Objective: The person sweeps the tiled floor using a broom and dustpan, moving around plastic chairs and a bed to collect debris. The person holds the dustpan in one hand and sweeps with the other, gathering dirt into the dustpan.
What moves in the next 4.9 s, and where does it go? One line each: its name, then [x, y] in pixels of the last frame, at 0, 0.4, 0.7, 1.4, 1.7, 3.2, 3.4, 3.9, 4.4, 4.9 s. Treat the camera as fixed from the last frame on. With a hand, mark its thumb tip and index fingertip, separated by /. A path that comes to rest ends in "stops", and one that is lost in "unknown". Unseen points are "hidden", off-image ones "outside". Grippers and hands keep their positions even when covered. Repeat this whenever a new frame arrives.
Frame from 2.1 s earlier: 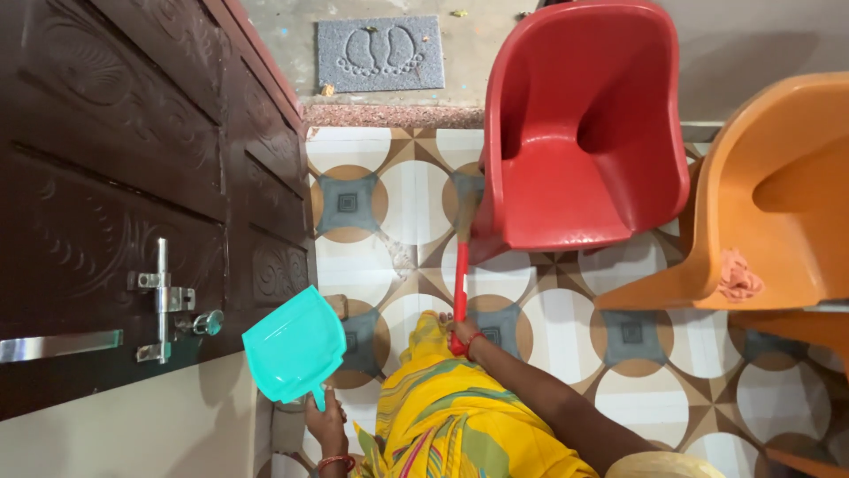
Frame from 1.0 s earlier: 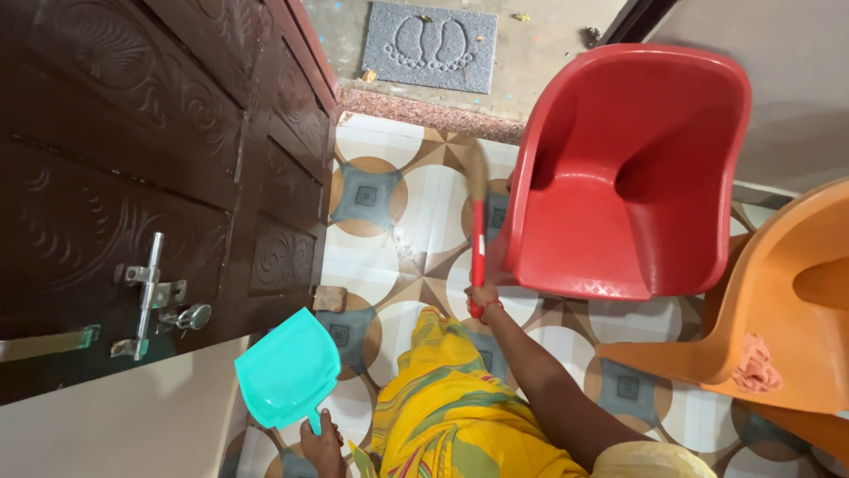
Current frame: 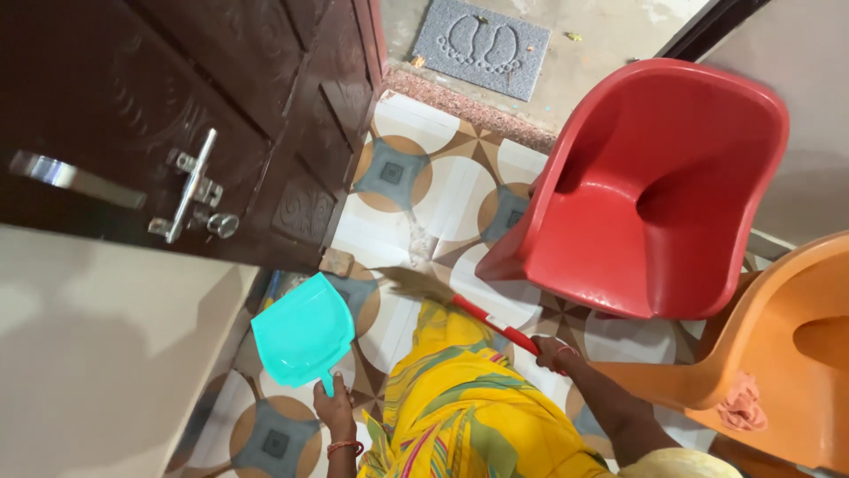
turquoise plastic dustpan: [302, 332] [302, 362] [306, 357] [319, 339] [313, 331] [354, 389] [342, 375] [332, 463] outside outside
grass broom with red handle: [467, 307] [472, 236] [424, 262] [460, 202] [399, 241] [471, 180] [431, 225] [442, 278] [408, 414] [444, 367]
left hand: [337, 370]/[338, 377] [341, 396]/[340, 399] [344, 392]/[343, 391] [359, 367]/[354, 369] [357, 362]/[344, 364] [403, 407]/[403, 409] [392, 398]/[374, 402] [383, 475]/outside outside outside
right hand: [536, 361]/[528, 347] [472, 297]/[479, 286] [457, 320]/[465, 309] [463, 263]/[465, 267] [448, 286]/[448, 276] [476, 242]/[480, 240] [470, 287]/[474, 288] [461, 329]/[467, 329] [487, 433]/[472, 410] [493, 412]/[499, 402]

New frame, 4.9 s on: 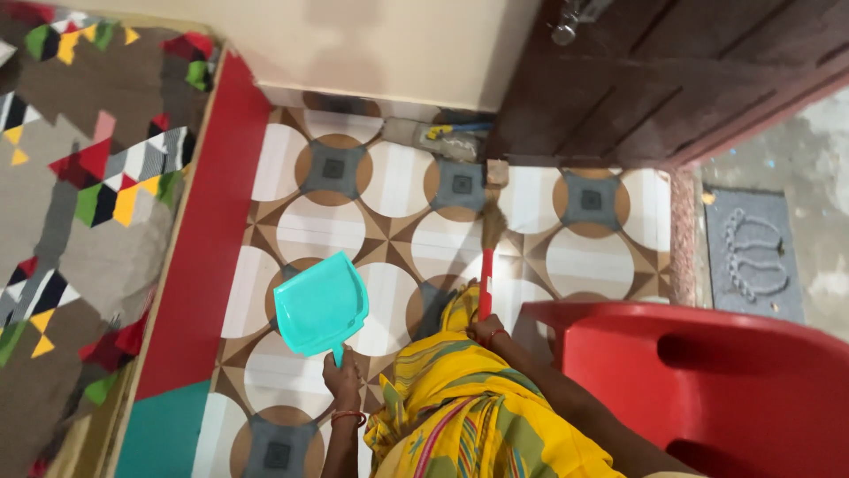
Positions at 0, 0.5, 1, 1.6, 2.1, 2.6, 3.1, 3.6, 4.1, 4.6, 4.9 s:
turquoise plastic dustpan: [321, 304] [312, 344] [248, 387] [201, 405] [193, 365] [167, 304] [153, 230] [160, 204] [149, 171] [143, 132] [148, 109]
grass broom with red handle: [487, 266] [396, 297] [436, 272] [304, 333] [378, 255] [298, 238] [365, 200] [271, 183] [344, 165] [271, 117] [304, 124]
left hand: [348, 345]/[349, 356] [345, 380]/[346, 386] [292, 418]/[289, 421] [246, 436]/[248, 440] [234, 397]/[236, 401] [203, 340]/[207, 348] [179, 273]/[182, 281] [178, 245]/[180, 251] [165, 211]/[167, 212] [160, 173]/[160, 179] [162, 150]/[163, 159]
right hand: [460, 321]/[467, 326] [428, 352]/[434, 347] [428, 333]/[434, 333] [355, 361]/[355, 350] [361, 302]/[366, 305] [317, 292]/[325, 289] [338, 240]/[340, 244] [275, 235]/[278, 239] [315, 207]/[316, 210] [274, 177]/[277, 179] [292, 173]/[297, 176]

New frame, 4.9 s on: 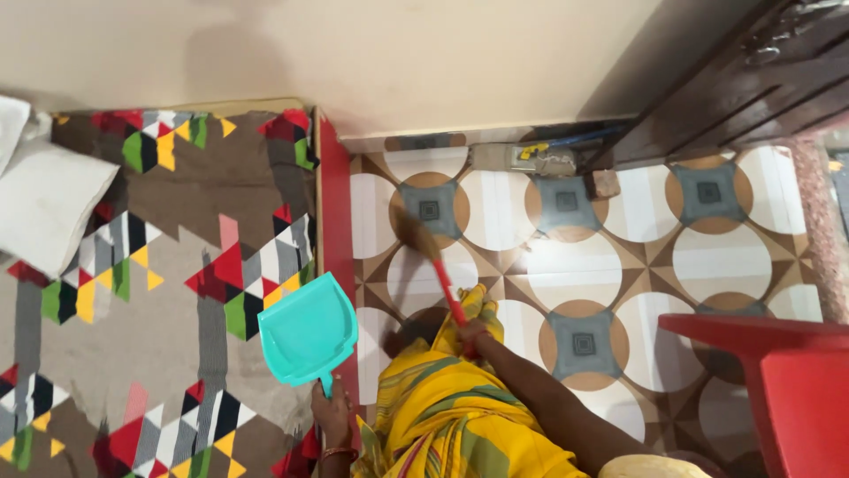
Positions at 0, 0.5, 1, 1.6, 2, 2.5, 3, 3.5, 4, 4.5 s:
turquoise plastic dustpan: [308, 331] [322, 272] [276, 270] [338, 231] [374, 231] [408, 260] [448, 296] [471, 316] [525, 320] [563, 300]
grass broom with red handle: [440, 272] [493, 254] [398, 240] [535, 304] [488, 281] [543, 355] [529, 355] [576, 444] [529, 424] [545, 474]
left hand: [337, 374]/[338, 381] [341, 319]/[338, 320] [297, 316]/[295, 320] [337, 281]/[333, 284] [362, 280]/[358, 275] [393, 308]/[388, 304] [426, 344]/[421, 344] [444, 357]/[436, 359] [485, 351]/[479, 345] [515, 310]/[508, 305]
right hand: [447, 333]/[451, 333] [451, 304]/[456, 306] [402, 290]/[410, 292] [489, 327]/[489, 336] [448, 342]/[459, 345] [501, 392]/[502, 399] [498, 425]/[506, 417] outside outside [475, 458]/[478, 462]

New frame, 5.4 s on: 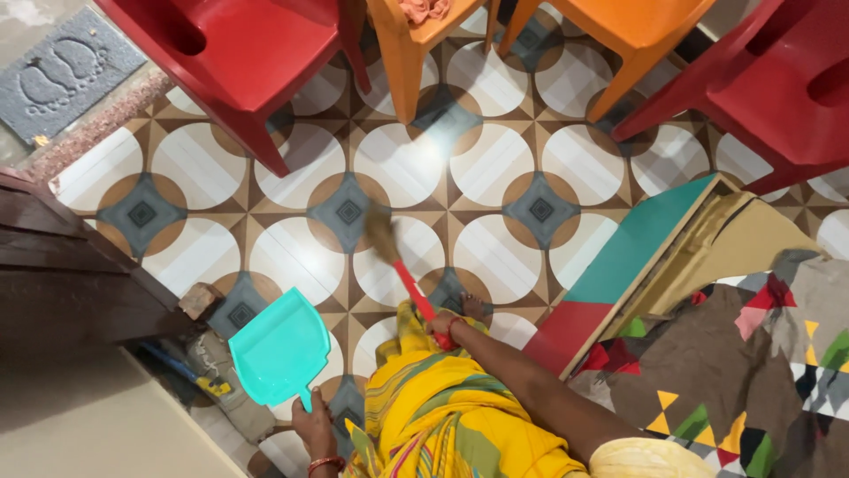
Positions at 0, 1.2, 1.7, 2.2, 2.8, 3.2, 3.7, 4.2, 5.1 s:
turquoise plastic dustpan: [280, 348] [321, 308] [375, 251] [377, 247] [402, 203] [399, 156] [397, 108] [414, 95] [464, 82]
grass broom with red handle: [405, 276] [454, 239] [557, 213] [538, 205] [551, 189] [585, 199] [507, 139] [596, 166] [617, 89]
left hand: [315, 385]/[317, 395] [353, 347]/[353, 355] [403, 290]/[398, 297] [406, 285]/[405, 296] [424, 245]/[414, 252] [417, 201]/[401, 205] [410, 154]/[404, 162] [426, 138]/[420, 146] [487, 122]/[481, 132]
right hand: [421, 332]/[420, 333] [473, 297]/[469, 287] [549, 277]/[550, 274] [529, 261]/[531, 264] [555, 260]/[555, 254] [551, 235]/[553, 239] [521, 199]/[522, 195] [563, 196]/[564, 200] [613, 145]/[615, 147]

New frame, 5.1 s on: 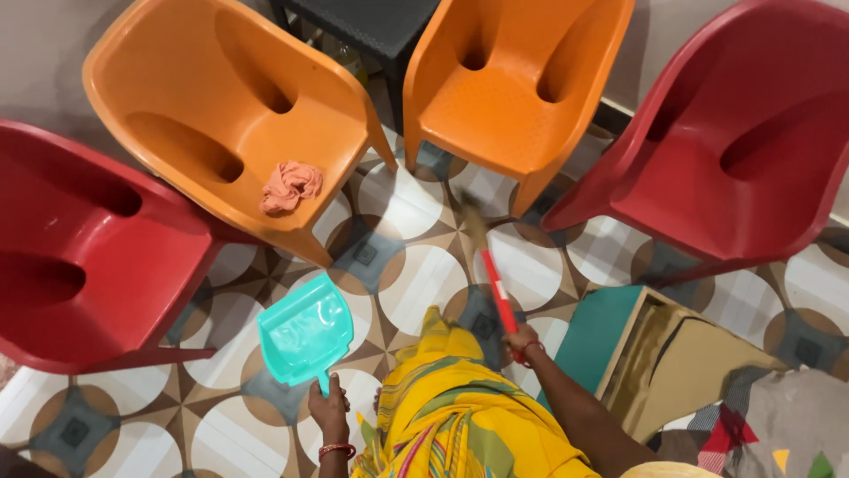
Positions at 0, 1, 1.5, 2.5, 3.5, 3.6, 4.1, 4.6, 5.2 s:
turquoise plastic dustpan: [305, 329] [323, 325] [297, 308] [279, 293] [334, 357] [341, 363] [338, 357] [366, 432] outside
grass broom with red handle: [491, 268] [470, 258] [466, 252] [417, 233] [379, 195] [364, 209] [421, 201] [409, 280] [387, 305]
left hand: [334, 372]/[334, 378] [353, 370]/[353, 381] [330, 350]/[330, 356] [316, 331]/[305, 335] [384, 362]/[375, 376] [390, 366]/[381, 383] [390, 367]/[385, 374] [419, 428]/[417, 435] [439, 476]/outside
right hand: [497, 335]/[500, 334] [503, 331]/[502, 315] [478, 317]/[479, 318] [445, 284]/[451, 281] [421, 229]/[421, 226] [422, 228]/[418, 223] [474, 231]/[473, 230] [459, 292]/[463, 291] [439, 324]/[443, 321]

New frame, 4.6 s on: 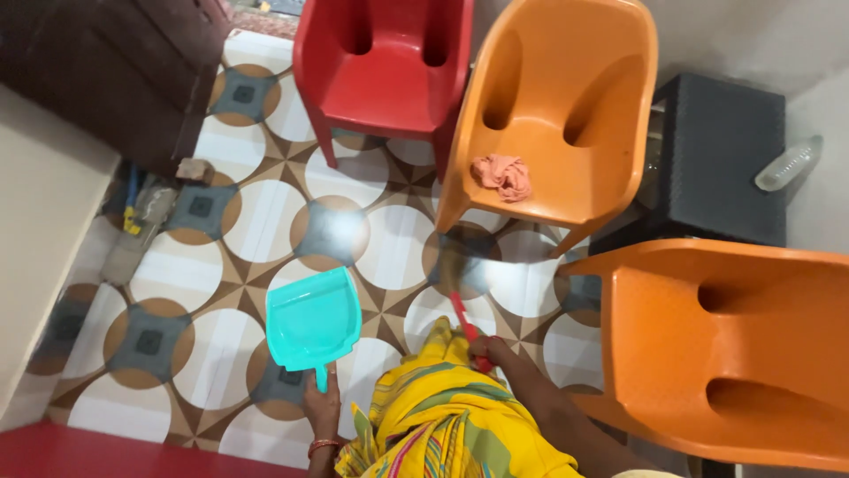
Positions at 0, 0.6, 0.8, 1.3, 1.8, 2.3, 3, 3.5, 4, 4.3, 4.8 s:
turquoise plastic dustpan: [313, 319] [270, 359] [248, 380] [268, 351] [298, 355] [310, 352] [262, 306] [263, 267] [264, 249] [268, 239] [300, 266]
grass broom with red handle: [456, 304] [428, 293] [436, 305] [384, 261] [430, 250] [408, 236] [396, 209] [434, 195] [389, 146] [423, 142] [338, 163]
left hand: [331, 368]/[323, 367] [295, 402]/[287, 403] [284, 421]/[275, 420] [305, 391]/[307, 396] [340, 388]/[342, 394] [352, 383]/[342, 386] [299, 338]/[293, 344] [293, 302]/[292, 310] [301, 275]/[304, 285] [307, 263]/[305, 271] [344, 271]/[346, 284]
right hand: [464, 358]/[466, 362] [427, 350]/[431, 353] [419, 353]/[422, 355] [421, 318]/[424, 316] [439, 295]/[442, 296] [450, 295]/[449, 287] [428, 266]/[430, 260] [424, 236]/[428, 239] [419, 202]/[422, 199] [423, 184]/[426, 188] [390, 193]/[390, 193]

